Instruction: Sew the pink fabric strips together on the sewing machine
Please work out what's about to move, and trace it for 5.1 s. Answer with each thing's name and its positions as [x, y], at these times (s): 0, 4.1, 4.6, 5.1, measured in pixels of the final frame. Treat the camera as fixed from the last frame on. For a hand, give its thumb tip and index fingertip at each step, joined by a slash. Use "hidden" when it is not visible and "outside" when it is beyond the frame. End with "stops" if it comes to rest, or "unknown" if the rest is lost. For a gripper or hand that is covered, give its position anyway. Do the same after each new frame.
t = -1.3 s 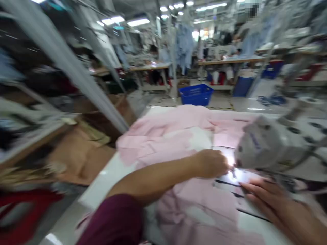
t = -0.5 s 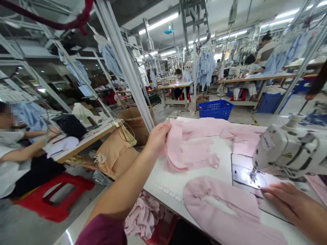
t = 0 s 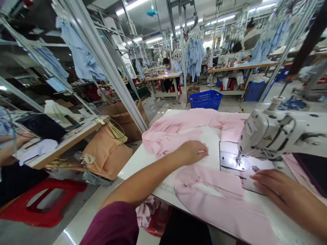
pink fabric strip: hidden hidden [206, 184] [220, 180]

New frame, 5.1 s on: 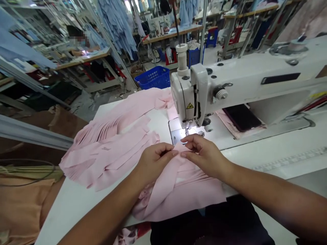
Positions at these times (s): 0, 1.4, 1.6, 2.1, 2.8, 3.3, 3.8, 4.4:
pink fabric strip: [166, 178] [163, 174] [164, 175] [159, 168] [162, 158] [164, 152] [164, 153] [161, 158]
left hand: [177, 151]/[174, 156] [173, 147]/[172, 153] [171, 146]/[171, 150] [182, 139]/[184, 145] [183, 137]/[180, 137] [185, 135]/[180, 136] [184, 135]/[180, 140] [185, 143]/[186, 147]
right hand: [182, 153]/[181, 143] [184, 149]/[181, 143] [184, 150]/[180, 141] [194, 147]/[189, 150] [192, 151]/[189, 144] [192, 148]/[189, 143] [193, 148]/[189, 144] [203, 146]/[193, 146]

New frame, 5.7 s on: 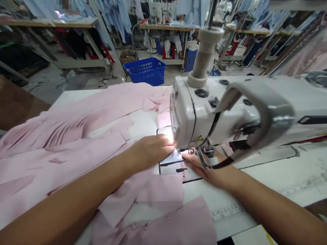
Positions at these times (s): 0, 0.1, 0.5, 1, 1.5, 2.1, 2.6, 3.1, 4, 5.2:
pink fabric strip: [130, 191] [131, 190] [126, 184] outside [23, 163] stops
pink fabric strip: hidden hidden hidden hidden [160, 240] [159, 242] [158, 233] outside [151, 235] [157, 231]
left hand: [170, 147]/[165, 155] [170, 148]/[165, 156] [160, 149]/[161, 155] [30, 148]/[39, 145] [169, 176]/[160, 178] [171, 181]/[167, 185] [182, 175]/[172, 180] [191, 197]/[191, 196] [159, 204]/[149, 211] [187, 188]/[180, 190]
right hand: [189, 162]/[186, 161] [190, 163]/[185, 159] [196, 185]/[189, 180] outside outside/[207, 244] [210, 241]/[203, 241] outside [190, 196]/[191, 178] [195, 195]/[193, 178] [191, 193]/[192, 174]

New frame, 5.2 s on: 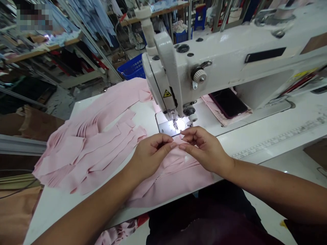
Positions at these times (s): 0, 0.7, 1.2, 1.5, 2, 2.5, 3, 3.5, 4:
pink fabric strip: [158, 170] [156, 168] [148, 169] [146, 167] [146, 160] [144, 163] [144, 171] [144, 170] [144, 167]
left hand: [176, 143]/[173, 147] [172, 140]/[170, 141] [172, 134]/[174, 137] [172, 132]/[168, 130] [172, 127]/[165, 126] unknown
right hand: [180, 146]/[181, 134] [182, 142]/[181, 134] [182, 137]/[176, 136] [179, 143]/[180, 140] [179, 142]/[178, 134] [179, 141]/[178, 134] [184, 136]/[180, 137] [185, 133]/[181, 137] [181, 133]/[182, 135]

